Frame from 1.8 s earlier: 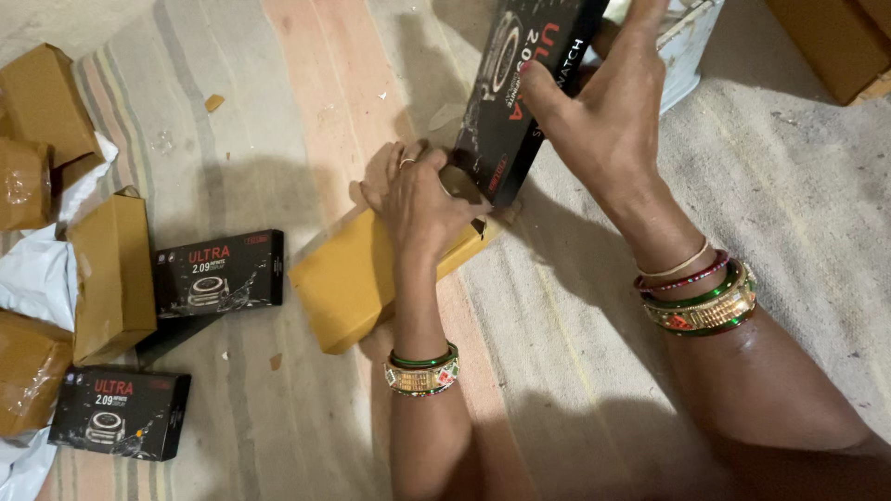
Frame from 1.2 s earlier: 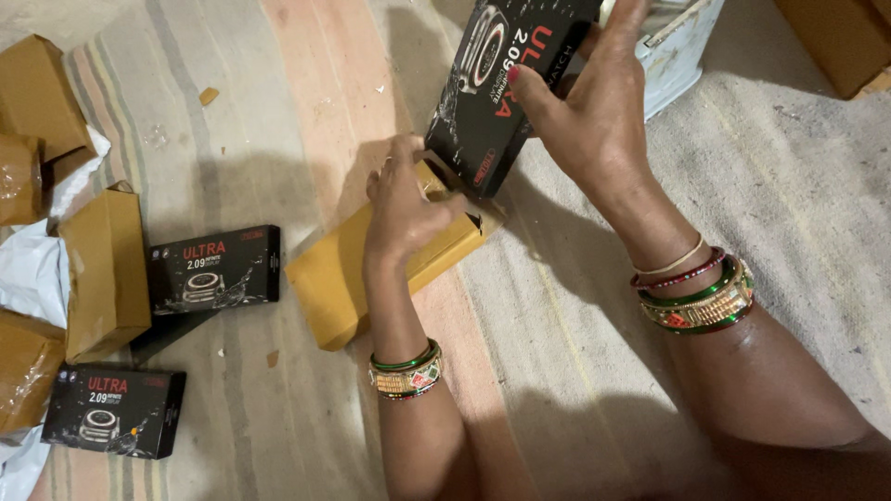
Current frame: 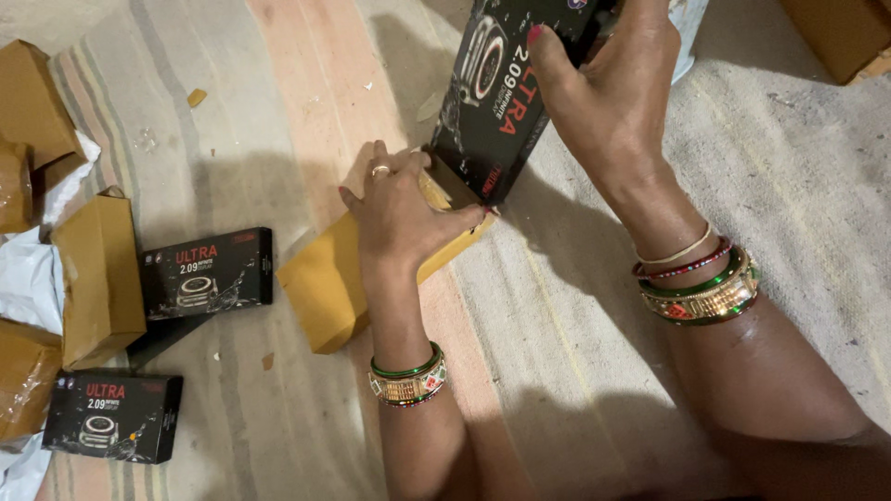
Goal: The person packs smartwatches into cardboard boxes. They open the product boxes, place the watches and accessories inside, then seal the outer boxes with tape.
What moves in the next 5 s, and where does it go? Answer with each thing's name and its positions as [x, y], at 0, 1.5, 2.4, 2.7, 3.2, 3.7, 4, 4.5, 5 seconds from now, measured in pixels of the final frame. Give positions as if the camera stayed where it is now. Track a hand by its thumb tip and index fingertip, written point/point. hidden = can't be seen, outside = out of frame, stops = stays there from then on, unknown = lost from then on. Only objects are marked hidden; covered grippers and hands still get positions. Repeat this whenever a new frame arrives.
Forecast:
black smartwatch box: [512, 84] [471, 112] [409, 143] [344, 133] [383, 124] [377, 111] [374, 104] hidden hidden
flat yellow-brown cardboard box: [376, 256] [362, 272] [380, 199] [361, 165] [386, 162] [374, 162] [378, 154] [377, 169] [369, 175]
left hand: [484, 220]/[429, 156] [451, 264]/[392, 147] [453, 188]/[324, 68] [441, 168]/[239, 86] [479, 156]/[312, 90] [468, 146]/[299, 104] [469, 152]/[319, 94] [476, 159]/[329, 82] [456, 153]/[327, 99]
right hand: [552, 33]/outside [490, 90]/[533, 13] [435, 149]/[450, 141] [428, 136]/[408, 76] [450, 132]/[416, 73] [442, 87]/[426, 53] [445, 74]/[429, 40] [431, 107]/[425, 92] [423, 135]/[415, 98]

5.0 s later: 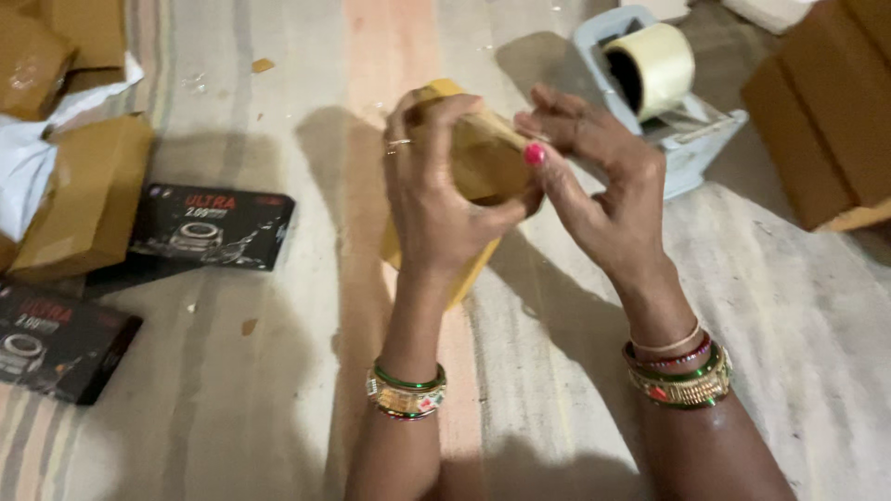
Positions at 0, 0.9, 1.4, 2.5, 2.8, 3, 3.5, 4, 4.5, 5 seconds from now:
flat yellow-brown cardboard box: [471, 174] [472, 189] [471, 202] [510, 207] [512, 208] [518, 205] [494, 204] stops
strip of clear tape: hidden [688, 92] [686, 122] [689, 158] [613, 173] [600, 163] [545, 135] [542, 133] [554, 138] [550, 132]
left hand: [540, 183]/[471, 103] [535, 174]/[467, 116] [532, 169]/[464, 119] [588, 237]/[569, 131] [609, 245]/[595, 132] [604, 244]/[596, 132] [562, 216]/[528, 111] [553, 208]/[524, 97] [568, 214]/[541, 106] [546, 228]/[514, 99]
right hand: [538, 155]/[537, 128] [722, 90]/[719, 101] [722, 121]/[720, 142] [725, 151]/[728, 152] [636, 174]/[641, 168] [615, 178]/[620, 167] [655, 149]/[770, 105] [571, 164]/[574, 114] [570, 156]/[572, 132] [568, 148]/[562, 119]

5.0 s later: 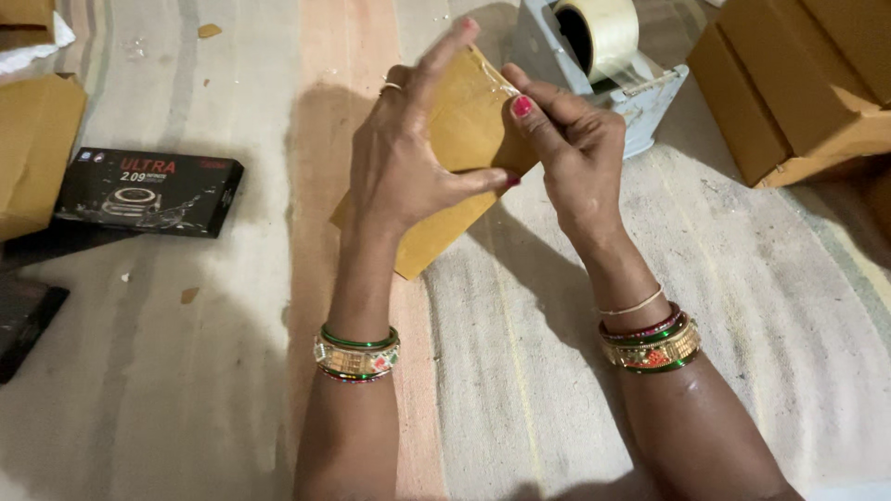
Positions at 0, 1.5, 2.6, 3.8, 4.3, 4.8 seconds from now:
flat yellow-brown cardboard box: [448, 164] [491, 215] [454, 147] [439, 169] [429, 150] [432, 186]
left hand: [500, 182]/[462, 38] [402, 135]/[415, 152] [273, 129]/[295, 138] [419, 174]/[333, 139] [372, 140]/[318, 127] [329, 140]/[318, 130]
right hand: [519, 106]/[514, 79] [416, 222]/[428, 156] [595, 91]/[549, 114] [496, 165]/[523, 121] [497, 141]/[508, 96] [496, 136]/[510, 112]

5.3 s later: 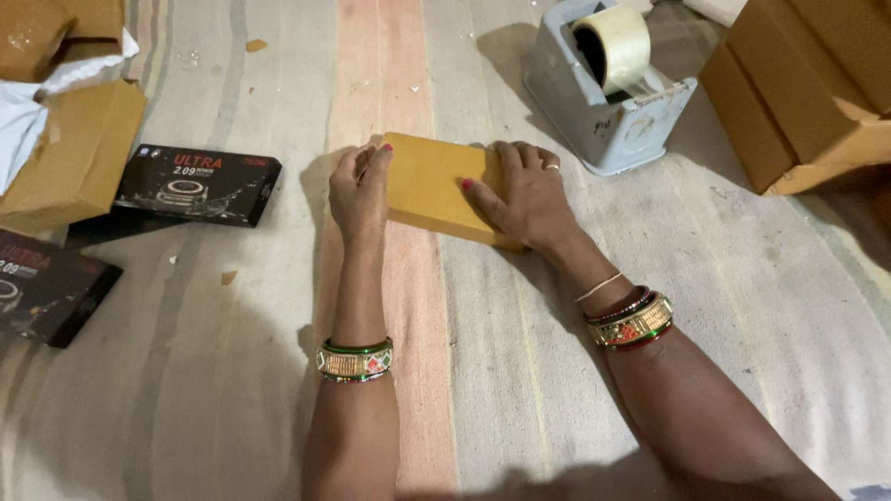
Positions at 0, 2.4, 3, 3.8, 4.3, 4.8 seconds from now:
flat yellow-brown cardboard box: [448, 189] outside hidden hidden hidden hidden
black ULTRA smartwatch box lid: [196, 185] [196, 185] [196, 185] [196, 185] [196, 157] [184, 146]
left hand: [386, 149]/[378, 154] [355, 161]/[358, 158] [331, 160]/[326, 161] [223, 175]/[171, 215] [277, 163]/[212, 149] [240, 154]/[228, 150]

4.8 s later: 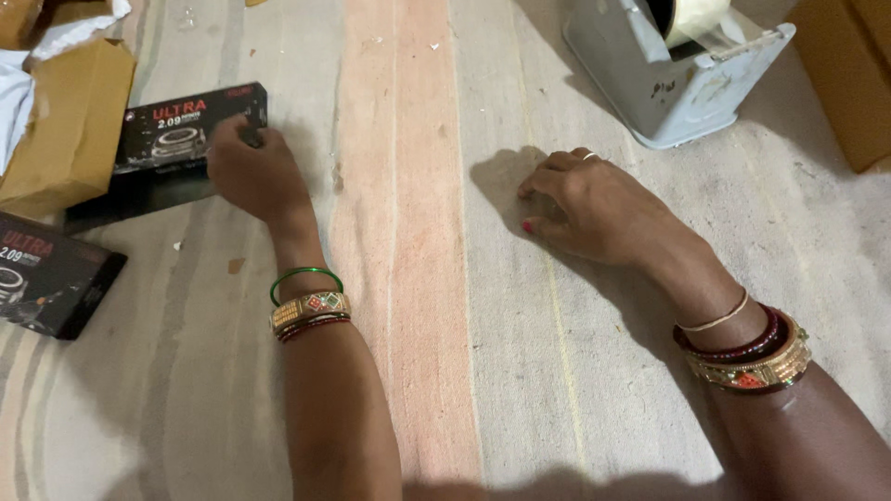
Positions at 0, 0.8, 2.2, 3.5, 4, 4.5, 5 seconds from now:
black ULTRA smartwatch box lid: [189, 129] [195, 124] [491, 135] [491, 113] [559, 117] [565, 111] [563, 124]
white smartwatch box tray: hidden hidden hidden [446, 181] [461, 169] [355, 162] [375, 168]
white charging cable: hidden hidden hidden [472, 224] [502, 218] [531, 213] [521, 227]
black watch strap with buckle: hidden hidden hidden [500, 197] [492, 210] [485, 221] [485, 221]
silver smartwatch body: hidden hidden hidden [396, 121] [424, 131] [451, 140] [451, 140]
left hand: [252, 133]/[239, 129] [314, 97]/[241, 72] [455, 138]/[464, 125] [376, 132]/[416, 109] [465, 134]/[396, 122] [323, 131]/[338, 99] [291, 132]/[360, 78]
right hand: [529, 228]/[526, 199] [528, 227]/[522, 197] [504, 192]/[520, 114] [519, 161]/[508, 108] [532, 167]/[556, 105] [535, 166]/[536, 138] [515, 187]/[502, 157]

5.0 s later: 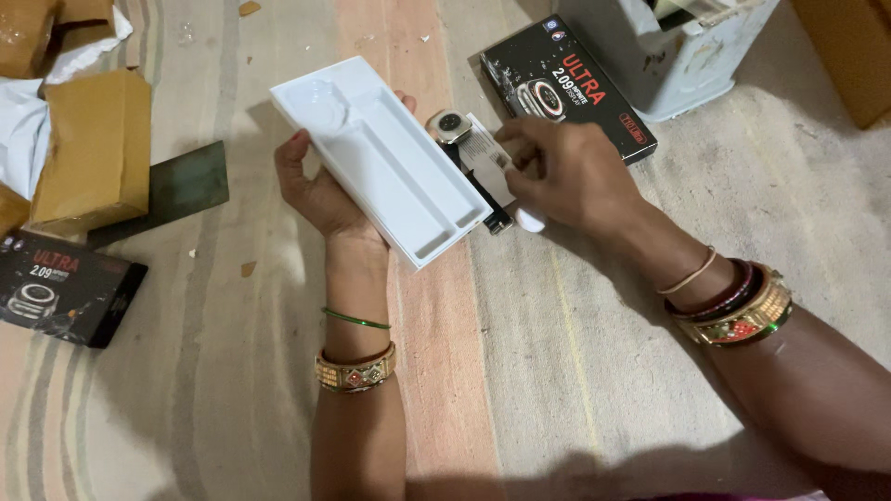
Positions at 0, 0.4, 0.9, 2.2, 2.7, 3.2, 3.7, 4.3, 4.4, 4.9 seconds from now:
white smartwatch box tray: [380, 161] [416, 168] [467, 193] [340, 170] [352, 169] [413, 170] [402, 173] [376, 171] [385, 172] [416, 175]
white charging cable: [526, 209] [540, 128] [498, 164] [381, 219] [383, 220] [437, 228] [422, 232] [395, 219] [398, 221] [425, 232]
black ribbed watch strap: [457, 161] [457, 161] [457, 161] [457, 161] [441, 166] [433, 136] [428, 178] [398, 172] [408, 175] [442, 191]
black watch strap with buckle: [490, 209] hidden hidden [490, 189] [515, 159] hidden hidden [506, 181] [496, 179] [429, 167]
left hand: [297, 133]/[360, 75] [325, 120]/[409, 70] [398, 112]/[437, 102] [237, 148]/[290, 98] [254, 147]/[317, 94] [317, 132]/[369, 102] [312, 138]/[377, 93] [285, 142]/[353, 93] [298, 137]/[372, 95] [327, 136]/[401, 97]
right hand: [519, 170]/[504, 141] [572, 89]/[571, 59] [534, 116]/[526, 108] [485, 204]/[486, 176] [469, 225]/[484, 216] [485, 150]/[484, 152] [479, 190]/[447, 154] [504, 186]/[499, 164] [508, 153]/[504, 144] [458, 191]/[460, 184]

